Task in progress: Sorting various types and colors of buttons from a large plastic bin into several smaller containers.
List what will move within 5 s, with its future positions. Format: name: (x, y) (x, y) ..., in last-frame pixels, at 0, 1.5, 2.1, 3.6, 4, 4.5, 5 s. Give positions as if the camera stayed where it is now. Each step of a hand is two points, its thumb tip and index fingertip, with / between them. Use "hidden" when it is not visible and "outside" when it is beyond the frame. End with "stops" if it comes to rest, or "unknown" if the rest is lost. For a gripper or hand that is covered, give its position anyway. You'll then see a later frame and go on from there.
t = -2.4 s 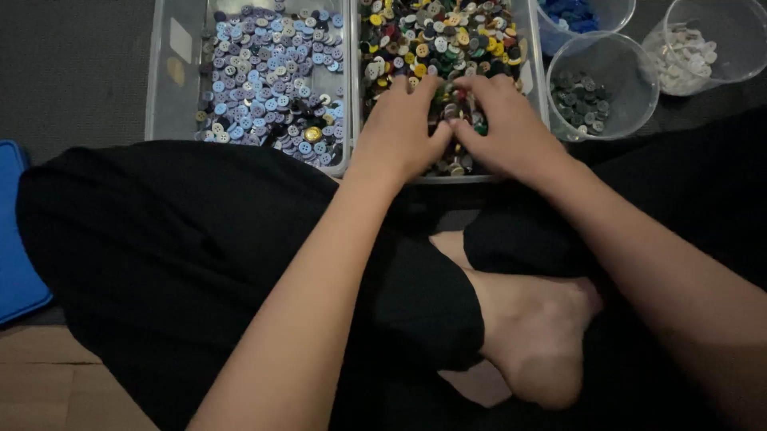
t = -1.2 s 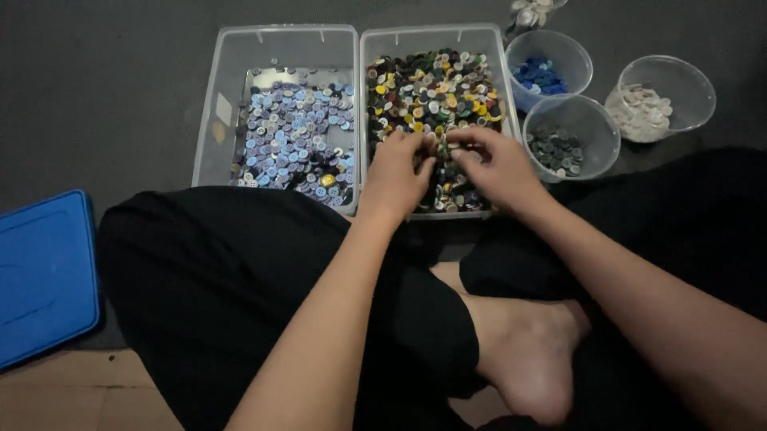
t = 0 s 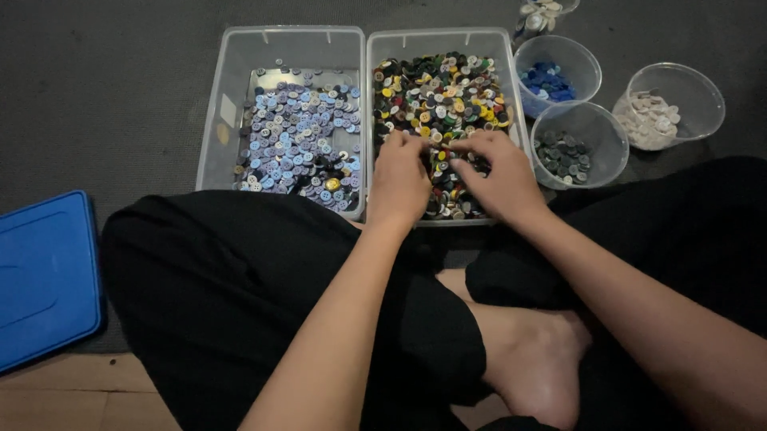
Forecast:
left hand: (414, 162)/(426, 146) (402, 163)/(408, 155) (394, 175)/(397, 175) (452, 153)/(438, 161) (438, 140)/(436, 138) (420, 125)/(430, 142) (418, 130)/(429, 139)
right hand: (454, 168)/(452, 148) (456, 169)/(460, 198) (469, 158)/(461, 138) (510, 122)/(504, 136) (556, 80)/(548, 94) (494, 132)/(494, 128) (484, 122)/(480, 122)

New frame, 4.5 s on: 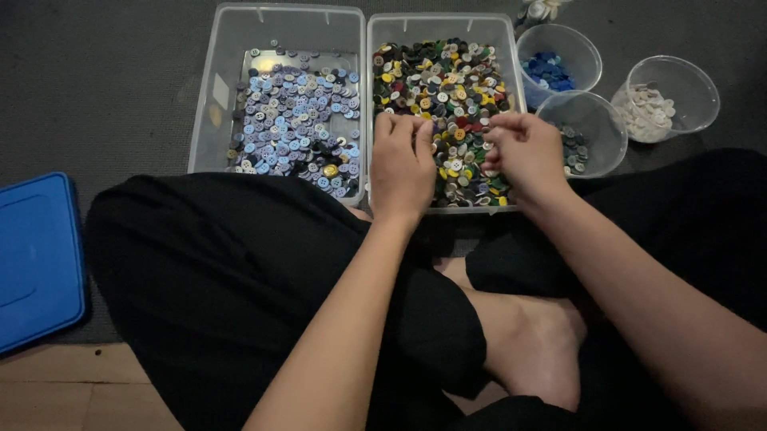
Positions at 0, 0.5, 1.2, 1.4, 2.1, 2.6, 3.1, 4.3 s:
left hand: (422, 118)/(431, 136) (420, 123)/(430, 133) (420, 154)/(418, 144) (429, 149)/(418, 154) (432, 156)/(428, 142) (414, 160)/(419, 143) (423, 158)/(426, 168) (420, 169)/(420, 132)
right hand: (494, 127)/(494, 123) (485, 117)/(481, 117) (497, 105)/(488, 81) (487, 100)/(480, 89) (480, 181)/(477, 157) (494, 146)/(492, 131) (489, 184)/(478, 184) (463, 122)/(442, 110)

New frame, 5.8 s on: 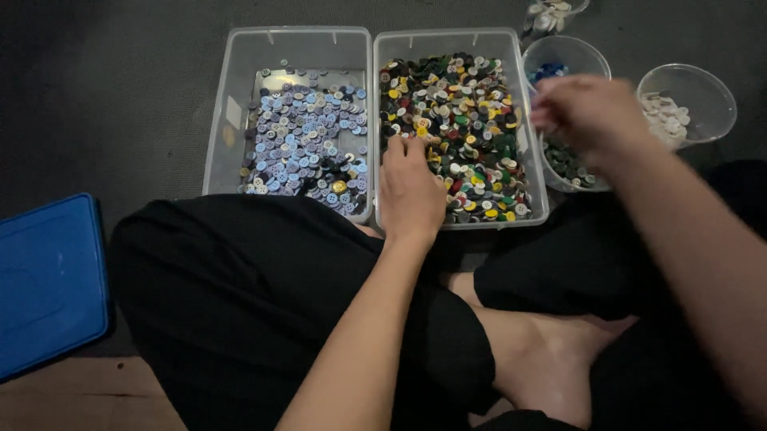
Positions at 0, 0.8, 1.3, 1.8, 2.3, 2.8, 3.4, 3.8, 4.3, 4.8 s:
handful of mixed buttons: hidden hidden hidden hidden (480, 142) (476, 152) (472, 164) (476, 137) hidden hidden
left hand: (421, 177)/(423, 147) (426, 168)/(419, 136) (417, 169)/(420, 142) (431, 164)/(423, 147) (431, 173)/(438, 139) (447, 171)/(424, 148) (447, 169)/(446, 149) (427, 172)/(437, 144) (431, 176)/(435, 142) (419, 156)/(426, 135)
right hand: (548, 89)/(541, 92) (432, 164)/(415, 152) (475, 174)/(486, 146) (455, 167)/(482, 161) (507, 110)/(498, 119) (473, 181)/(489, 175) (482, 133)/(469, 145) (494, 141)/(491, 117) (485, 172)/(469, 164) (511, 164)/(486, 148)

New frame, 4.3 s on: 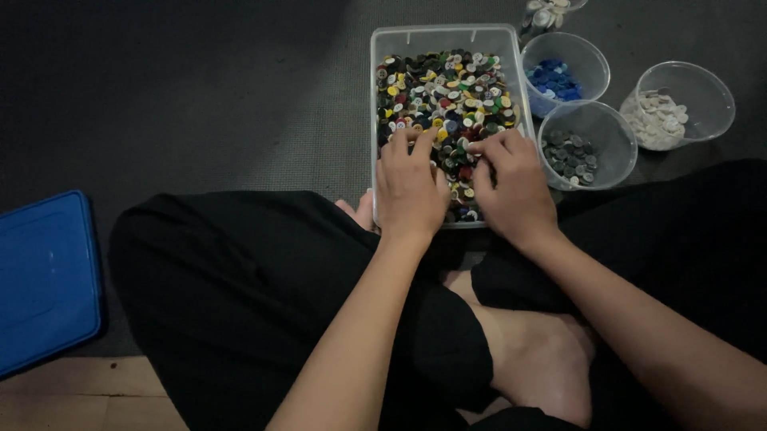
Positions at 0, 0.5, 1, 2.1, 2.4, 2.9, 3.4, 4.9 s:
left hand: (429, 166)/(432, 133) (417, 147)/(424, 126) (417, 161)/(413, 131) (440, 138)/(443, 137) (452, 134)/(441, 127) (463, 139)/(462, 152) (453, 147)/(455, 148) (434, 166)/(436, 147)
right hand: (482, 162)/(467, 154) (508, 154)/(483, 139) (496, 151)/(483, 140) (489, 155)/(476, 142) (486, 155)/(474, 145) (472, 153)/(474, 145) (556, 123)/(549, 134) (500, 157)/(492, 135)

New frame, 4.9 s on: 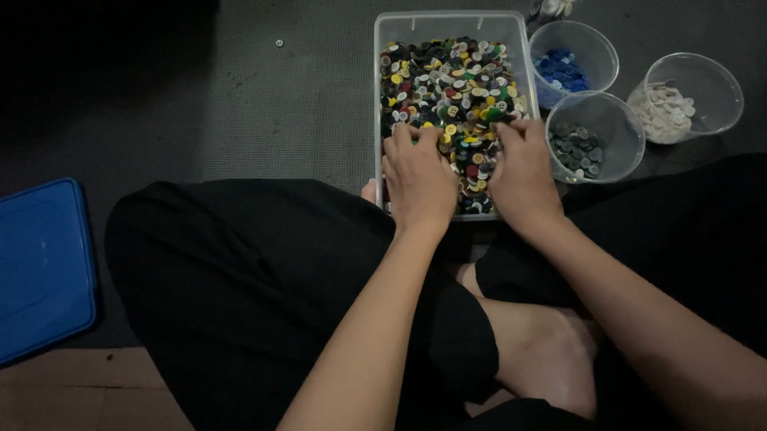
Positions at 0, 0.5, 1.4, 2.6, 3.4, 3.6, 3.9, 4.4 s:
handful of mixed buttons: hidden hidden hidden hidden hidden (479, 164) (472, 159) (495, 93)
left hand: (436, 158)/(439, 139) (444, 160)/(456, 140) (440, 158)/(446, 138) (428, 158)/(428, 124) (424, 166)/(415, 136) (423, 164)/(417, 137) (416, 160)/(423, 130) (417, 158)/(427, 125)
right hand: (503, 149)/(496, 127) (467, 152)/(469, 143) (457, 147)/(452, 138) (474, 152)/(488, 121) (485, 172)/(492, 159) (493, 163)/(491, 158) (496, 165)/(484, 152) (538, 104)/(510, 68)

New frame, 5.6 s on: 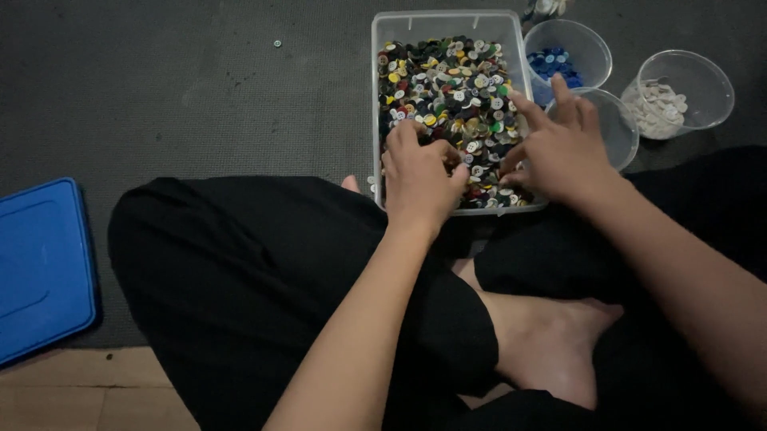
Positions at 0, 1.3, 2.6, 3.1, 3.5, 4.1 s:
blue button: hidden (471, 147) (485, 147) (495, 146) hidden hidden
left hand: (460, 170)/(451, 166) (463, 151)/(460, 155) (448, 159)/(449, 155) (451, 165)/(452, 164) (458, 176)/(449, 149) (423, 114)/(414, 111)
right hand: (506, 182)/(509, 166) (479, 155)/(484, 151) (490, 158)/(498, 154) (499, 158)/(509, 143) (584, 51)/(577, 46) (427, 179)/(416, 159)

